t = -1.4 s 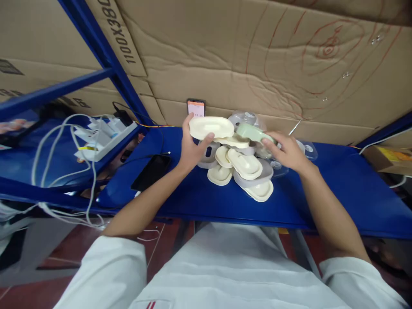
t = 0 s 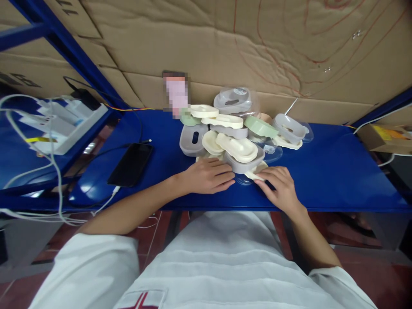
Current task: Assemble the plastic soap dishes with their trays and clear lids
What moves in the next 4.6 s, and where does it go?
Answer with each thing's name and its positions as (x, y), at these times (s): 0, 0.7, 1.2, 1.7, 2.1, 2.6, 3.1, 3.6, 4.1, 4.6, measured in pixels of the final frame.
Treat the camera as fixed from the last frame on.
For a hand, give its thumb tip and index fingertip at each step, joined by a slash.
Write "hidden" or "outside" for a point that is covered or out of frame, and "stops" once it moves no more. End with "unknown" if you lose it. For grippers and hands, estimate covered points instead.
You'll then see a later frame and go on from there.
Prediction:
cream soap tray: (257, 173) (286, 173) (300, 178) (300, 178) (290, 182) (267, 199) (256, 205) (254, 195) (245, 199) (230, 209)
gray slotted soap dish: (246, 162) (246, 162) (259, 161) (257, 178) (254, 180) (254, 176) (257, 187) (252, 190) (243, 194) (229, 194)
left hand: (234, 180)/(232, 177) (235, 186)/(239, 187) (234, 185)/(245, 183) (241, 192)/(243, 186) (241, 192)/(239, 187) (241, 191)/(239, 186) (240, 200)/(238, 194) (148, 161)/(120, 152) (152, 156)/(123, 151) (224, 221)/(226, 199)
right hand: (255, 181)/(254, 178) (298, 179)/(300, 180) (269, 177)/(262, 167) (256, 198)/(248, 191) (294, 190)/(292, 176) (271, 211)/(274, 188) (261, 206)/(262, 192) (260, 208)/(260, 194) (254, 211)/(251, 198) (235, 215)/(235, 200)

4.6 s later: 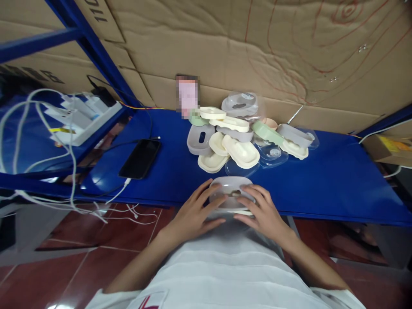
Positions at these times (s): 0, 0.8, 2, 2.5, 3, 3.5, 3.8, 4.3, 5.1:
cream soap tray: (233, 207) (240, 207) (248, 206) (240, 194) (267, 189) (252, 191) (235, 190) (227, 198) (229, 190)
gray slotted soap dish: (232, 194) (239, 195) (248, 194) (241, 193) (267, 189) (252, 191) (234, 191) (226, 197) (231, 191)
clear lid with sticker: (239, 168) (239, 168) (239, 168) (239, 168) (239, 168) (239, 168) (239, 168) (253, 178) (233, 188)
left hand: (225, 221)/(228, 199) (161, 150)/(140, 146) (236, 215)/(241, 202) (232, 212)/(237, 199) (208, 190)/(215, 176) (241, 218)/(245, 190) (224, 214)/(226, 193) (216, 215)/(215, 180) (230, 210)/(227, 176)
right hand: (236, 216)/(237, 200) (244, 215)/(242, 199) (256, 213)/(254, 190) (251, 211)/(246, 193) (278, 204)/(274, 189) (265, 209)/(258, 190) (262, 182)/(253, 166) (262, 189)/(258, 180) (250, 209)/(235, 201)

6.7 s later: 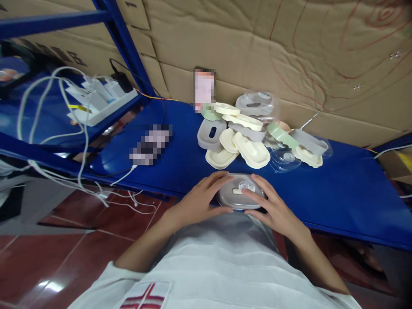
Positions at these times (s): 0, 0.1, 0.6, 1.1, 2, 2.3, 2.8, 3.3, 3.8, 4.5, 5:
cream soap tray: (239, 191) (249, 196) hidden hidden hidden hidden hidden hidden hidden hidden hidden
gray slotted soap dish: (241, 191) (250, 196) (357, 197) (355, 182) stops
clear lid with sticker: (243, 189) (252, 193) (358, 194) (357, 179) stops
cream soap tray: (252, 149) (252, 149) (252, 149) (249, 155) (259, 177) (265, 196) (249, 194) (252, 189) (243, 200) (249, 189) (246, 190)
gray slotted soap dish: (248, 133) (248, 133) (248, 133) (248, 133) (248, 133) (248, 133) (247, 141) (273, 167) (252, 187) (249, 188) (248, 190)
cream soap tray: (229, 141) (229, 141) (229, 141) (229, 141) (229, 141) (229, 141) (229, 141) (229, 141) (229, 141) (210, 149) (209, 151)
cream soap tray: (220, 158) (220, 158) (220, 158) (220, 163) (213, 168) (213, 168) (188, 149) stops
left hand: (234, 213)/(235, 178) (232, 213)/(236, 180) (221, 199)/(226, 187) (221, 185)/(222, 172) (236, 205)/(237, 180) (237, 207)/(242, 180) (230, 202)/(233, 199) (234, 198)/(237, 194) (236, 203)/(239, 180) (225, 190)/(228, 172) (233, 206)/(238, 197)
right hand: (249, 212)/(242, 193) (259, 214)/(253, 195) (337, 202)/(370, 190) (258, 183)/(258, 160) (274, 193)/(268, 180) (280, 211)/(273, 201) (251, 156)/(254, 137) (285, 193)/(285, 180) (259, 213)/(256, 195) (261, 207)/(256, 188) (281, 170)/(285, 162)

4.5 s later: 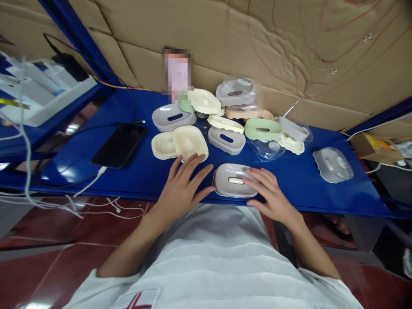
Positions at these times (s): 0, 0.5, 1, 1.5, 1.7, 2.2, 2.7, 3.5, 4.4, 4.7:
cream soap tray: (236, 181) (234, 183) (231, 184) (230, 183) (229, 183) (230, 186) (315, 141) hidden (318, 136) (318, 131)
gray slotted soap dish: (236, 181) (235, 183) (232, 185) (227, 185) (225, 185) (227, 185) (354, 134) (305, 134) (222, 182) (221, 181)
clear lid with sticker: (267, 148) (265, 150) (266, 156) (228, 179) (226, 180) (227, 181) (354, 130) (303, 127) (253, 161) (253, 161)
left hand: (211, 186)/(213, 167) (220, 200)/(225, 191) (219, 198)/(222, 191) (217, 198)/(224, 179) (216, 197)/(223, 180) (216, 197)/(222, 183) (216, 197)/(223, 185) (216, 198)/(220, 174) (217, 197)/(217, 191) (217, 198)/(218, 191)
right hand: (249, 198)/(243, 180) (266, 159)/(270, 151) (260, 169)/(267, 157) (242, 203)/(235, 185) (240, 204)/(236, 188) (239, 204)/(235, 184) (341, 134)/(356, 131) (298, 153)/(319, 133) (310, 137)/(308, 130) (306, 123)/(318, 133)

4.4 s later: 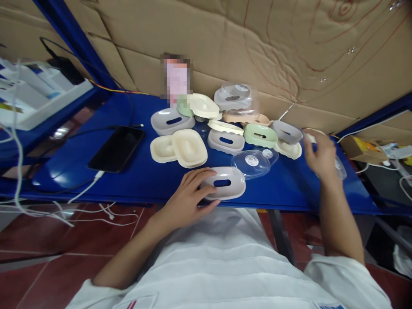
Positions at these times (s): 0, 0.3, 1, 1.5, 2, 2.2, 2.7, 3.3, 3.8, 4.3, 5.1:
cream soap tray: (311, 138) (311, 134) (237, 192) (227, 191) (223, 179) (221, 179) (220, 181) (226, 183) hidden hidden hidden
gray slotted soap dish: (223, 183) (222, 182) (210, 167) (226, 176) (224, 178) (222, 178) (221, 180) (226, 182) (338, 128) (315, 137) (315, 138)
clear lid with sticker: (251, 163) (251, 163) (251, 163) (251, 163) (251, 163) (255, 161) (222, 176) (226, 179) (339, 125) (316, 135) (316, 136)
left hand: (217, 199)/(217, 193) (217, 199)/(217, 193) (204, 183)/(207, 178) (220, 194)/(223, 188) (214, 197)/(219, 189) (211, 196)/(217, 188) (214, 198)/(218, 175) (215, 203)/(219, 178) (211, 198)/(218, 179) (212, 197)/(219, 186) (213, 195)/(219, 184)
right hand: (304, 140)/(301, 133) (299, 127)/(311, 136) (226, 215)/(218, 202) (237, 196)/(233, 180) (241, 193)/(233, 179) (253, 178)/(254, 159) (232, 198)/(225, 180) (237, 200)/(234, 176) (328, 135)/(350, 127) (311, 137)/(324, 134) (241, 171)/(236, 153)

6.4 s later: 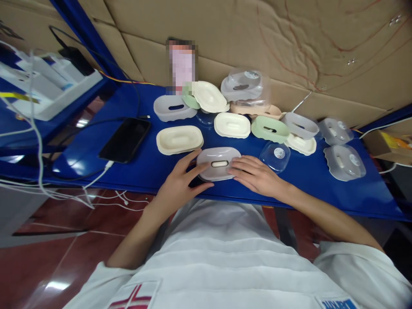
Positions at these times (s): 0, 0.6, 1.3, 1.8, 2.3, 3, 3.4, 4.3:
cream soap tray: (220, 164) (225, 170) (231, 176) (227, 175) (229, 176) (230, 173) (247, 164) hidden
gray slotted soap dish: (219, 164) (225, 170) (231, 175) (228, 174) (230, 176) (231, 174) (249, 162) hidden
clear lid with sticker: (275, 156) (277, 169) (230, 169) (225, 171) (229, 175) (231, 173) (252, 160) hidden
left hand: (211, 182)/(212, 166) (212, 185)/(215, 170) (215, 190)/(216, 164) (211, 190)/(218, 175) (215, 191)/(223, 177) (215, 188)/(225, 176) (213, 190)/(222, 171) (214, 191)/(222, 180)
right hand: (236, 180)/(223, 173) (275, 184)/(282, 159) (241, 185)/(245, 162) (242, 193)/(242, 175) (246, 192)/(245, 176) (243, 191)/(241, 170) (257, 181)/(264, 162) unknown

